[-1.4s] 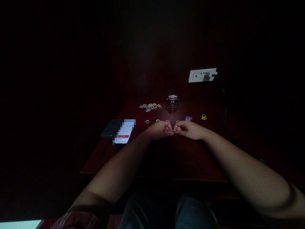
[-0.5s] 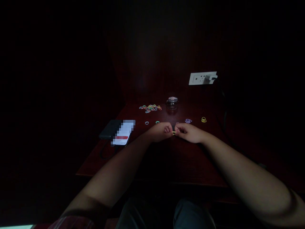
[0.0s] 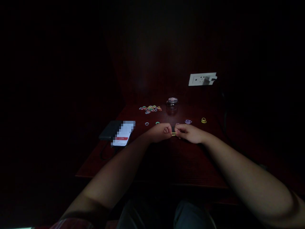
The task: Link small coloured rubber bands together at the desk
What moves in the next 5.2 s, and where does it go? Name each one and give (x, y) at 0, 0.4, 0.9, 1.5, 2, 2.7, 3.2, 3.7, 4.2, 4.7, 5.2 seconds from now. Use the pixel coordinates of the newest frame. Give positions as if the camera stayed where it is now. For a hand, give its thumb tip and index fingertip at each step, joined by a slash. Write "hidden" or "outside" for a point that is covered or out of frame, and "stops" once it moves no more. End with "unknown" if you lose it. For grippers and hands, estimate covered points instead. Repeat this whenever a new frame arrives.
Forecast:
yellow rubber band: (173, 134) (174, 135) (174, 135) (175, 136) (175, 136) (174, 137) (175, 136) (174, 135) (172, 128) (172, 127) (172, 131)
left hand: (171, 136)/(171, 135) (172, 136)/(171, 135) (172, 136)/(172, 135) (173, 136)/(173, 135) (173, 137)/(173, 136) (174, 140)/(174, 137) (174, 139)/(173, 138) (174, 135)/(172, 135) (171, 126)/(171, 126) (172, 128)/(171, 126) (172, 133)/(172, 133)
right hand: (176, 135)/(179, 136) (177, 136)/(177, 136) (178, 136)/(178, 136) (179, 138)/(179, 137) (180, 140)/(180, 138) (178, 140)/(180, 138) (178, 139)/(181, 138) (176, 137)/(177, 138) (174, 135)/(174, 134) (173, 131)/(175, 130) (173, 132)/(174, 133)

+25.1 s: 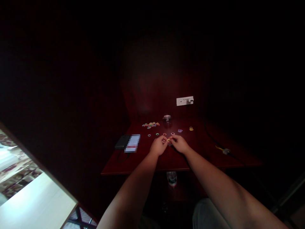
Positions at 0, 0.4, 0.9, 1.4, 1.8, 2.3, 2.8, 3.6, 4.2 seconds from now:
right hand: (170, 140)/(168, 141) (170, 140)/(170, 142) (170, 140)/(171, 142) (171, 139)/(171, 141) (176, 135)/(175, 137) (174, 137)/(173, 139) (172, 139)/(172, 141) stops

